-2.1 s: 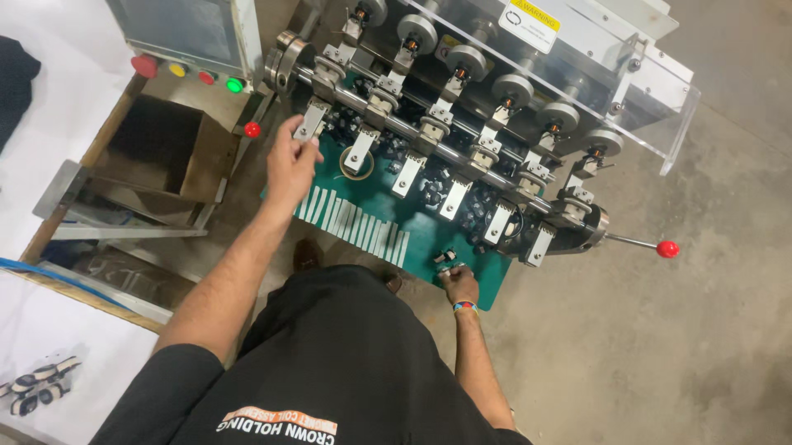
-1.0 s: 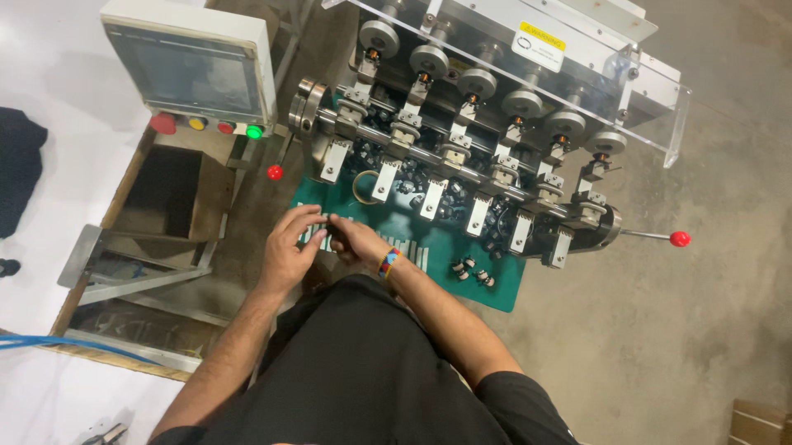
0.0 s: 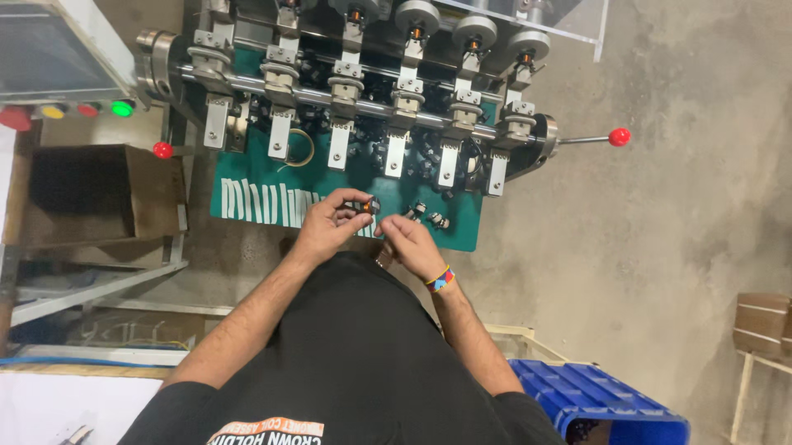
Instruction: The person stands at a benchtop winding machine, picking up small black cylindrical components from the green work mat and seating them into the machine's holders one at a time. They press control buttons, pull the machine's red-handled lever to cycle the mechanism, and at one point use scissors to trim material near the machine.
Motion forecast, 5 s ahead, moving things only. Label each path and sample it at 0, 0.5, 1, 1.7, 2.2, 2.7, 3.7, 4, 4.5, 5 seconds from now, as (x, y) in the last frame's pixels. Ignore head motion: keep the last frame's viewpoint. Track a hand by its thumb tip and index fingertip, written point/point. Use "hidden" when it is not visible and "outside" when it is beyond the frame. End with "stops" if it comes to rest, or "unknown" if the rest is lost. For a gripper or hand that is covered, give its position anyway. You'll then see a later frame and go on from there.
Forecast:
copper-wound bobbin: (368, 206) (313, 201) (296, 218) (361, 217) (341, 200) (333, 212) (427, 235) (433, 228) stops
white tape strip: (371, 212) (371, 212) (374, 217) (364, 242) (355, 211) (336, 215) hidden hidden hidden hidden
left hand: (366, 218)/(367, 198) (320, 214)/(310, 200) (305, 229)/(299, 215) (360, 230)/(367, 204) (342, 209)/(346, 195) (336, 230)/(343, 196) (376, 239)/(367, 218) (381, 224)/(376, 192) (388, 180)/(393, 151) (371, 192)/(375, 163)
right hand: (384, 220)/(376, 234) (356, 231)/(365, 212) (369, 202)/(371, 196) (367, 219)/(370, 203) (372, 222)/(374, 220) (357, 207)/(357, 199) (422, 232)/(424, 228) (417, 245)/(420, 237) (413, 305)/(413, 307) (403, 306)/(401, 309)

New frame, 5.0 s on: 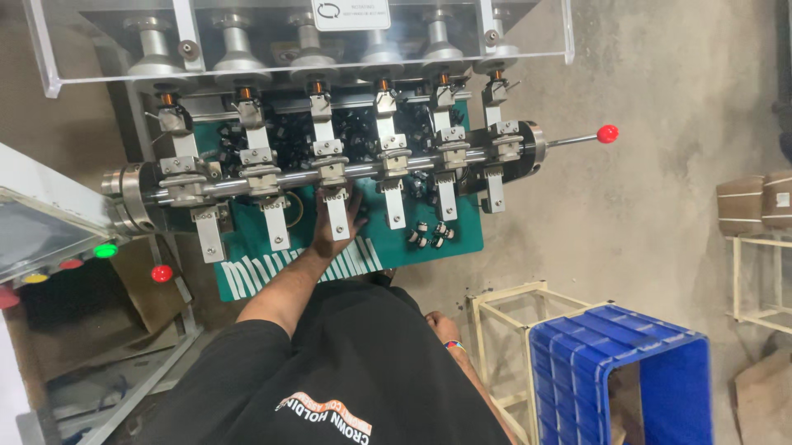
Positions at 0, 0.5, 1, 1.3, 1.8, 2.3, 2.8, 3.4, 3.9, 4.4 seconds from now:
handful of black bobbins: hidden hidden hidden hidden (328, 265) (320, 262) (393, 255) (420, 266) (406, 262) (404, 264)
black plastic bobbin: hidden hidden hidden hidden hidden hidden (427, 234) (476, 224) (478, 212) (484, 213)
left hand: (363, 218)/(359, 189) (350, 218)/(351, 194) (348, 223)/(349, 199) (349, 223)/(346, 211) (327, 233)/(353, 243) (317, 232)/(336, 230) (405, 228)/(409, 237) (428, 244)/(433, 234) (411, 240)/(413, 231) (413, 242)/(411, 227)
right hand: (425, 312)/(424, 314) (425, 312)/(423, 313) (421, 311)/(420, 313) (419, 314)/(418, 315) (382, 245)/(382, 228) (359, 210)/(347, 198) (420, 219)/(410, 224) (455, 220)/(447, 217) (464, 206)/(454, 208) (462, 212)/(444, 214)

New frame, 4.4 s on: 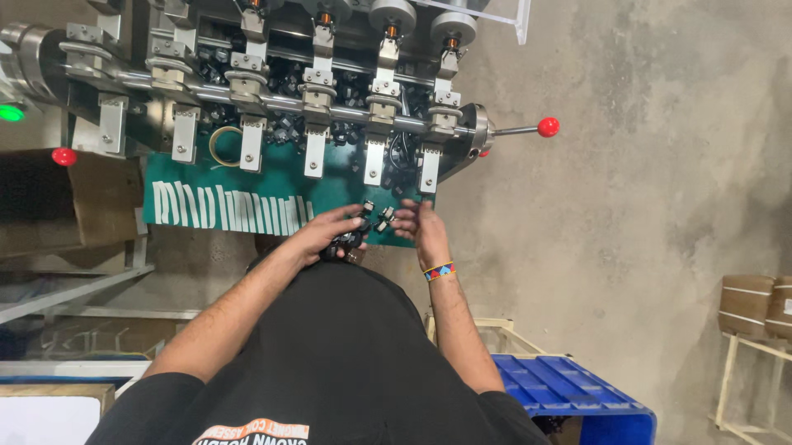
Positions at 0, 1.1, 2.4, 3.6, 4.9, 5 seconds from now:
handful of black bobbins: (344, 241) (316, 224) (276, 213) (248, 213) hidden hidden
black plastic bobbin: hidden (330, 215) (370, 193) stops
black plastic bobbin: hidden hidden hidden (270, 182) (248, 177) (248, 177)
black plastic bobbin: hidden hidden hidden hidden (122, 200) (146, 197)
left hand: (357, 219)/(365, 208) (331, 214)/(333, 207) (291, 222)/(294, 202) (244, 201)/(257, 195) (191, 213)/(184, 174) (182, 212)/(166, 170)
right hand: (419, 205)/(404, 205) (343, 222)/(342, 208) (355, 196)/(355, 194) (301, 195)/(304, 191) (217, 206)/(212, 212) (210, 201)/(211, 201)

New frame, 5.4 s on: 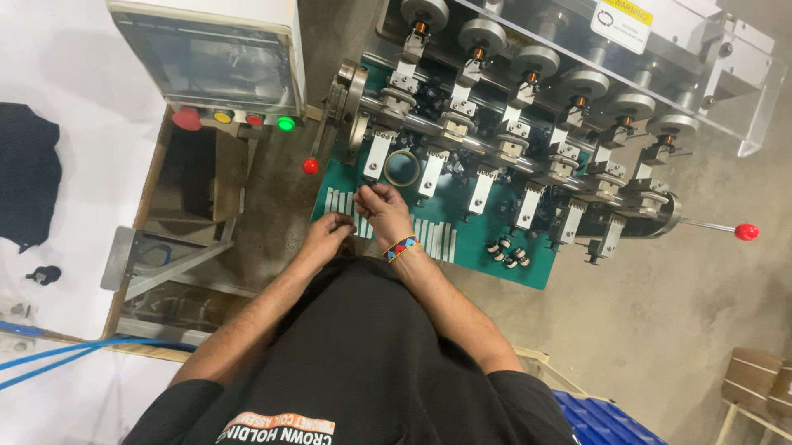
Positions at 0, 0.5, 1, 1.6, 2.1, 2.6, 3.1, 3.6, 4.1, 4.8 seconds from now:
masking tape roll: (401, 168) (401, 168) (421, 184) (472, 294) (463, 290) (459, 295) (464, 308) (463, 310) (468, 318) (464, 309)
left hand: (355, 220)/(358, 213) (359, 234)/(360, 228) (390, 205)/(376, 167) (420, 142)/(407, 99) (423, 143)/(412, 108) (467, 176)/(445, 136) (451, 143)/(422, 101) (432, 123)/(428, 96) (466, 104)/(430, 65) (438, 168)/(441, 144)
right hand: (367, 186)/(372, 184) (354, 197)/(361, 185) (419, 185)/(415, 170) (462, 316)/(466, 309) (458, 313)/(462, 306) (454, 317)/(457, 310) (458, 330)/(461, 325) (458, 332)/(461, 327) (462, 341)/(465, 335) (456, 332)/(458, 327)

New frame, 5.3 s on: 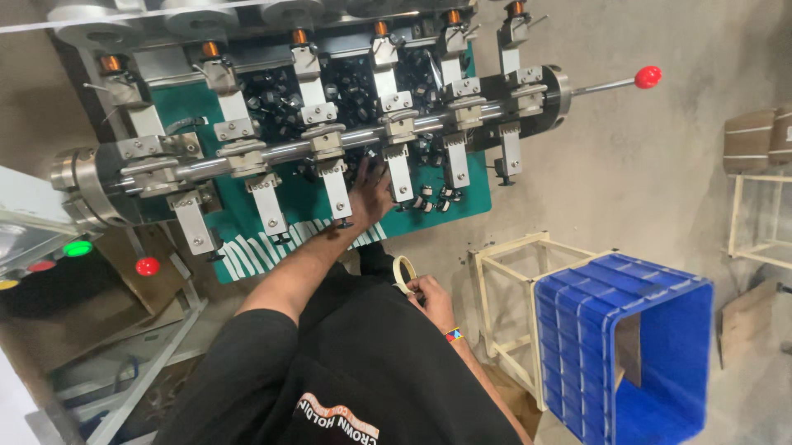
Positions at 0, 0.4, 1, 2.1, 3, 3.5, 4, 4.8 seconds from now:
masking tape roll: (405, 274) (411, 276) (269, 193) (225, 182) stops
bunch of taped coils: (436, 199) (436, 199) (436, 199) (426, 194) (425, 190) (422, 190) (427, 185) (415, 176)
left hand: (398, 200)/(404, 168) (397, 183)/(406, 156) (281, 282)/(271, 274) (294, 167)/(270, 146) (273, 186)/(285, 186) (218, 164)/(220, 164) (210, 279)/(215, 279) (285, 352)/(291, 351)
right hand: (410, 294)/(411, 286) (413, 294)/(414, 285) (289, 215)/(275, 200) (397, 212)/(406, 178) (404, 204)/(401, 179) (398, 205)/(395, 175) (408, 196)/(408, 172) (405, 182)/(404, 161)

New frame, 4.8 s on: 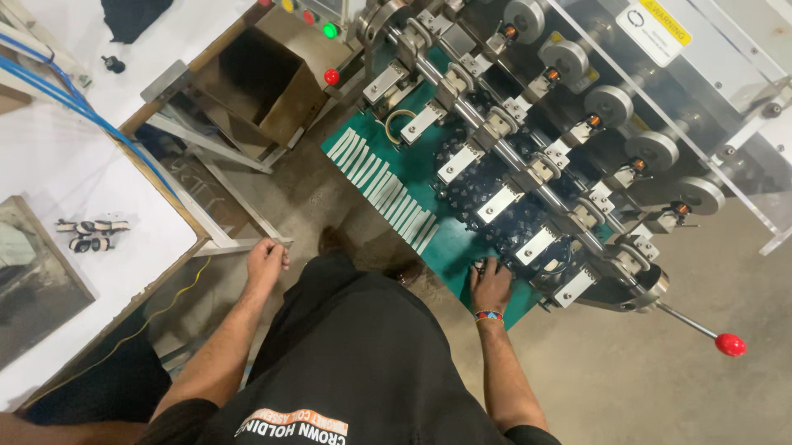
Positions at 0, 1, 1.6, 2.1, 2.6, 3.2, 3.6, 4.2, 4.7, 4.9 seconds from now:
bunch of taped coils: (486, 267) (454, 236) (441, 222) (195, 221) (90, 240) (90, 240) (90, 240) (90, 240) (90, 240) hidden
left hand: (283, 240)/(286, 244) (260, 284)/(257, 292) (239, 282)/(237, 289) (220, 276)/(220, 281) (152, 243)/(155, 253) (181, 156)/(181, 157) (318, 221)/(316, 224) (369, 201)/(377, 213) outside/(289, 14) unknown
right hand: (472, 267)/(489, 256) (447, 235)/(458, 219) (435, 217)/(445, 205) (215, 233)/(199, 216) (185, 224)/(186, 245) (276, 215)/(279, 221) (335, 161)/(327, 168) (373, 201)/(373, 209) (406, 198)/(410, 193) (389, 216)/(393, 214)

